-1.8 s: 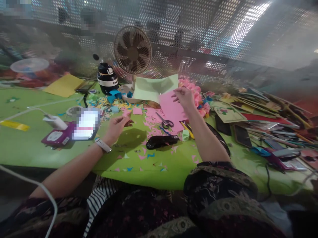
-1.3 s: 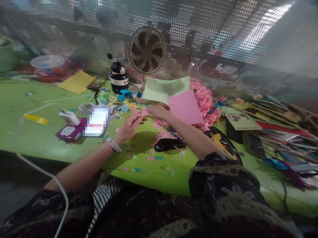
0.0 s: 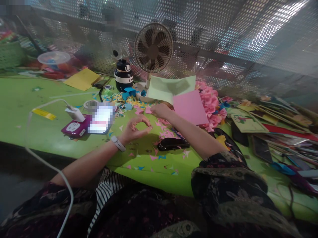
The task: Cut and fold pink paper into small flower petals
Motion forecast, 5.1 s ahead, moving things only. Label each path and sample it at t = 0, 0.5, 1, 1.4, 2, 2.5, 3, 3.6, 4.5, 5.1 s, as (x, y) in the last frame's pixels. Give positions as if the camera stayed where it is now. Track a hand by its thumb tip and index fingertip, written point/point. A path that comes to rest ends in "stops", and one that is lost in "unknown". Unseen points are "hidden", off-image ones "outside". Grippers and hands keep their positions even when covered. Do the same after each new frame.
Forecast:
small pink paper piece: hidden hidden hidden hidden hidden hidden (161, 114) (154, 124) (157, 128) (157, 128)
left hand: (151, 127)/(148, 128) (155, 129)/(147, 137) (156, 131)/(148, 137) (156, 131)/(147, 138) (156, 129)/(148, 135) (149, 115)/(146, 123) (151, 121)/(149, 122) (152, 122)/(153, 123) (158, 131)/(159, 132) (158, 131)/(158, 132)
right hand: (153, 112)/(153, 112) (151, 114)/(153, 112) (151, 112)/(153, 112) (152, 111)/(152, 111) (153, 110)/(153, 111) (159, 105)/(157, 107) (166, 119)/(164, 119) (159, 131)/(154, 129) (160, 128)/(160, 130) (159, 128)/(159, 130)

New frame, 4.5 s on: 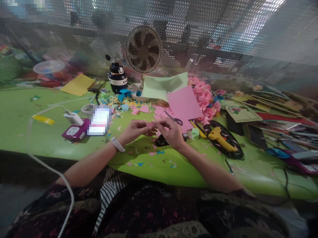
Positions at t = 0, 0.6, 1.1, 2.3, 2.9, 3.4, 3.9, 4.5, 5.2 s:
small pink paper piece: (153, 125) (153, 125) (154, 123) (153, 124) (152, 126) (150, 121) (147, 117) (146, 117) (147, 119)
left hand: (154, 127)/(155, 128) (154, 127)/(155, 128) (153, 125)/(154, 126) (154, 128)/(152, 131) (155, 130)/(153, 131) (150, 121)/(151, 121) (146, 116)/(146, 118) (147, 118)/(145, 118) (149, 121)/(147, 119)
right hand: (155, 124)/(156, 126) (155, 124)/(155, 126) (160, 119)/(161, 120) (157, 128)/(160, 131) (156, 130)/(160, 133) (161, 119)/(164, 123) (175, 112)/(174, 113) (166, 117)/(167, 116) (153, 124)/(148, 124)

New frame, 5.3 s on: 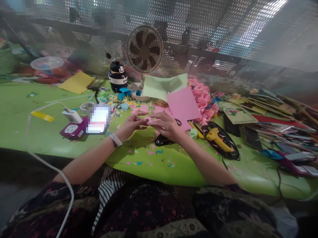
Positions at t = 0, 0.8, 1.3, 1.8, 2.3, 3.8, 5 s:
left hand: (149, 120)/(147, 116) (151, 122)/(149, 113) (150, 124)/(151, 114) (151, 125)/(152, 117) (151, 124)/(151, 116) (153, 125)/(151, 128) (151, 123)/(150, 122)
right hand: (152, 125)/(148, 124) (152, 122)/(153, 123) (152, 122)/(154, 122) (152, 123)/(154, 124) (155, 118)/(160, 123) (163, 116)/(165, 123) (176, 122)/(177, 122)

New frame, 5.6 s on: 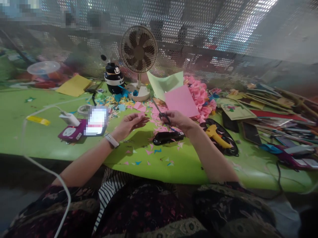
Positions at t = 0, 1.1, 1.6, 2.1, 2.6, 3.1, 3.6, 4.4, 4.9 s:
black-handled scissors: (162, 114) (154, 123) stops
right hand: (159, 119)/(161, 119) (151, 130)/(158, 127) stops

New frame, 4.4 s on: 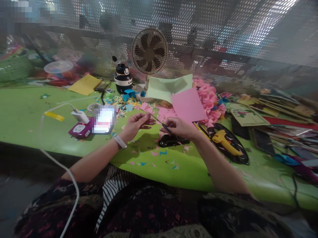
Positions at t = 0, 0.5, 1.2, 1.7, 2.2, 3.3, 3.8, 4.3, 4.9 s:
left hand: (150, 115)/(150, 117) (150, 116)/(150, 118) (150, 117)/(150, 119) (151, 118)/(150, 119) (151, 119)/(151, 120) (151, 122)/(151, 116) (149, 118)/(146, 108) (149, 118)/(149, 112) unknown
right hand: (159, 131)/(168, 129) (158, 131)/(167, 129) (158, 132)/(167, 130) (160, 130)/(168, 130) (161, 132)/(168, 131) (162, 124)/(166, 122) (158, 124)/(159, 123) (151, 124)/(151, 127) (173, 120)/(174, 119)

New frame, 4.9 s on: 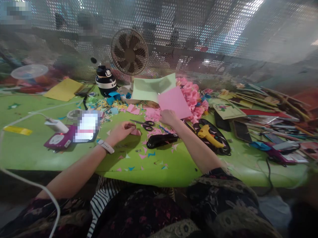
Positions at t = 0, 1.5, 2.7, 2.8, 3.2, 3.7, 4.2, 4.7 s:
right hand: (160, 119)/(161, 118) (143, 135)/(140, 132) (142, 127)/(148, 127) (142, 127)/(148, 127) (142, 126)/(148, 127) (144, 123)/(152, 129) (142, 129)/(147, 131) (144, 133)/(150, 133)

